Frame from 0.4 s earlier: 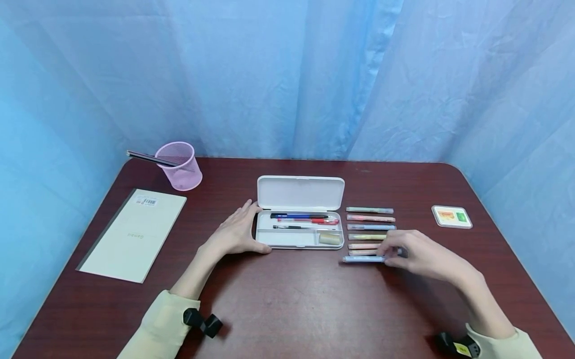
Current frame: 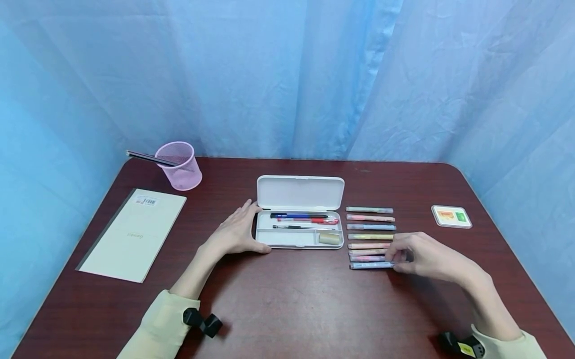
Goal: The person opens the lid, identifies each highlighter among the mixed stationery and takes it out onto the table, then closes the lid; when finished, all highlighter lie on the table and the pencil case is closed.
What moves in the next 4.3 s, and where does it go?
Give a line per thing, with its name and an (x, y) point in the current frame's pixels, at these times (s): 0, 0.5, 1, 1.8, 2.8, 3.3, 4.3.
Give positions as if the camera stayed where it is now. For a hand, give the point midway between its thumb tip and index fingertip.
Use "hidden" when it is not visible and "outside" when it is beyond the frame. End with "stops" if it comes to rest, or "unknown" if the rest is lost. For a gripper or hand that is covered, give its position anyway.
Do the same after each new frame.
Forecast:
white hinged pencil case: (300, 208) (300, 208) (300, 208) (300, 208) (300, 209) (300, 213) (297, 225)
right hand: (395, 264) (394, 265) (394, 265) (374, 214) (336, 185) (330, 194) (313, 224)

